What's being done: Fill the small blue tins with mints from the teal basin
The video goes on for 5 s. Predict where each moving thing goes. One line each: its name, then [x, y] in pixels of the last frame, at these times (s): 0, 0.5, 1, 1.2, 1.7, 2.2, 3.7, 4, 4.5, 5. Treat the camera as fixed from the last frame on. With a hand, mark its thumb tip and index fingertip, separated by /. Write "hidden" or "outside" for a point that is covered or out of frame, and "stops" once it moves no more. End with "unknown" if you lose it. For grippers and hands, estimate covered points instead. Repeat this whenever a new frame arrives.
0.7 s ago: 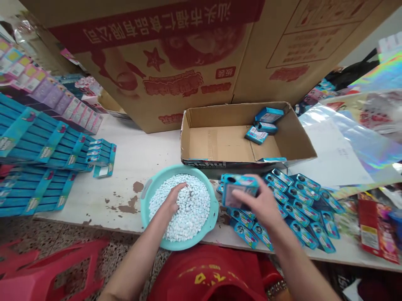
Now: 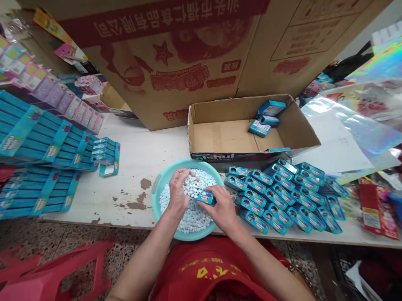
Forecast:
small blue mint tin: [204, 196] [205, 194] [206, 194] [205, 196] [207, 195] [214, 194] [202, 193] [203, 191] [207, 190] [231, 205]
left hand: [189, 169]/[188, 173] [194, 167]/[193, 172] [195, 167]/[194, 170] [196, 167]/[196, 171] [189, 163]/[191, 165] [202, 188]/[200, 188] [193, 165]/[193, 173] [193, 163]/[193, 173] [187, 160]/[187, 168] [194, 176]/[192, 174]
right hand: [198, 202]/[203, 192] [198, 199]/[203, 190] [199, 198]/[204, 189] [199, 199]/[204, 189] [205, 201]/[210, 191] [211, 198]/[217, 189] [197, 196]/[202, 187] [198, 195]/[203, 185] [203, 195]/[209, 185] [228, 210]/[234, 201]

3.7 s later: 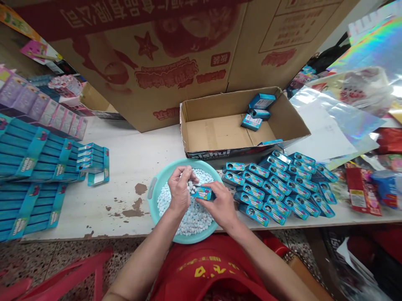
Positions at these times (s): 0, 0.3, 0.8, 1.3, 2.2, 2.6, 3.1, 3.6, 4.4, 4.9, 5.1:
small blue mint tin: [202, 193] [203, 191] [207, 190] [232, 203] [232, 201] [241, 205] stops
small blue mint tin: [271, 142] [271, 142] [271, 142] [271, 142] [272, 137] [251, 140] [222, 193] [231, 186] [207, 196] stops
left hand: [190, 166]/[190, 174] [190, 164]/[191, 173] [183, 161]/[183, 169] [192, 177]/[189, 174] [264, 143]/[264, 137] [239, 139]/[234, 134] [179, 185]/[175, 182] [196, 181]/[192, 182] [181, 172]/[182, 174] [187, 169]/[186, 175] [190, 169]/[188, 174]
right hand: [197, 197]/[201, 187] [198, 196]/[202, 185] [203, 195]/[207, 184] [229, 208]/[235, 199] [229, 204]/[236, 198] [248, 198]/[266, 187] [233, 187]/[226, 183] [232, 191]/[242, 177] [204, 202]/[210, 191] [198, 203]/[206, 193] [200, 203]/[207, 192]

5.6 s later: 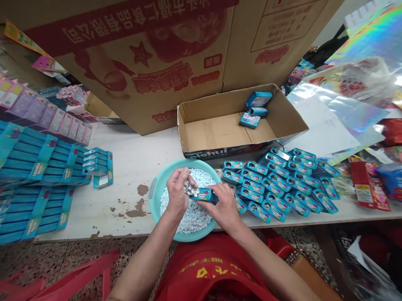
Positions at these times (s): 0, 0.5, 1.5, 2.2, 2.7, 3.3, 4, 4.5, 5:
small blue mint tin: [202, 194] [202, 194] [212, 198] [212, 193] [202, 197] [202, 192] [200, 192] [202, 197] [207, 195]
left hand: [189, 169]/[189, 174] [190, 168]/[191, 172] [193, 169]/[195, 171] [187, 176]/[187, 182] [185, 171]/[184, 176] [186, 165]/[187, 174] [183, 166]/[188, 178] [185, 168]/[189, 180] [190, 168]/[192, 182]
right hand: [198, 201]/[205, 190] [199, 199]/[206, 189] [211, 203]/[215, 192] [209, 197]/[214, 188] [198, 201]/[203, 191] [199, 198]/[204, 189] [198, 197]/[202, 190] [199, 200]/[204, 192] [204, 201]/[210, 191]

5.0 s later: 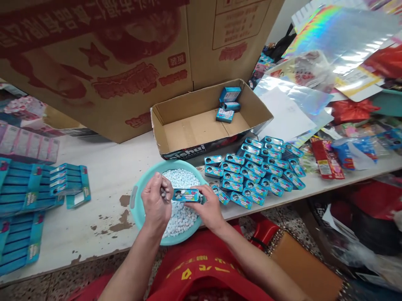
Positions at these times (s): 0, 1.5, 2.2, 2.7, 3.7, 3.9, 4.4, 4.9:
small blue mint tin: [187, 196] [207, 195] [323, 178] [313, 176] stops
small blue mint tin: [225, 115] [225, 115] [226, 111] [230, 115] [209, 189] [199, 188] [183, 196] [183, 196]
left hand: [161, 172]/[166, 186] [180, 188]/[178, 188] [231, 114]/[219, 104] [233, 117]/[227, 110] [179, 180]/[176, 182] [172, 180]/[174, 183] [159, 177]/[159, 180] [160, 174]/[160, 177]
right hand: [184, 202]/[189, 191] [202, 203]/[210, 190] [319, 175]/[327, 182] [309, 174]/[334, 166] [204, 189]/[208, 182] [194, 193]/[200, 184] [177, 203]/[178, 192] [177, 202]/[178, 190]

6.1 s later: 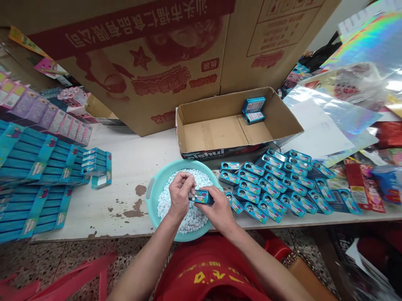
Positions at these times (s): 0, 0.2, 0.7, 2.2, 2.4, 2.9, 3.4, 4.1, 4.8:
small blue mint tin: [201, 196] [204, 194] [208, 189] [191, 193] [193, 194] [198, 196] [200, 201] [212, 214] [244, 212]
left hand: [194, 176]/[193, 180] [184, 170]/[185, 173] [198, 185]/[195, 183] [175, 168]/[180, 180] [178, 167]/[182, 180] [185, 169]/[187, 184] [178, 171]/[180, 185] [181, 173]/[180, 183] [232, 130]/[231, 126]
right hand: [197, 200]/[198, 190] [203, 200]/[205, 191] [205, 195]/[209, 185] [191, 199]/[194, 189] [192, 200]/[194, 190] [195, 201]/[198, 193] [199, 204]/[202, 195] [211, 222]/[216, 207] [239, 218]/[240, 209]

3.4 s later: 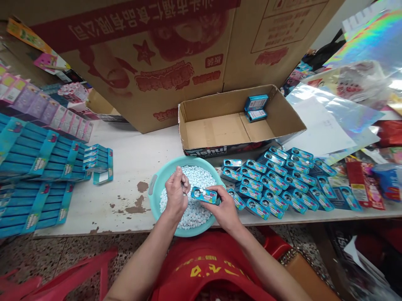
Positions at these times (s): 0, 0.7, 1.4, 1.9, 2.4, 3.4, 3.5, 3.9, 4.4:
small blue mint tin: [204, 196] [217, 208] [246, 208] [249, 209] [252, 211] stops
small blue mint tin: [256, 103] [256, 103] [256, 103] [255, 97] [267, 104] [236, 200] [227, 200] [209, 191] [201, 194]
left hand: [182, 166]/[184, 181] [185, 168]/[184, 179] [235, 127]/[234, 123] [256, 99]/[248, 96] [261, 105]/[256, 104] [185, 180]/[183, 180] [189, 177]/[188, 178] unknown
right hand: [203, 200]/[206, 191] [215, 217]/[220, 203] [241, 214]/[243, 205] unknown

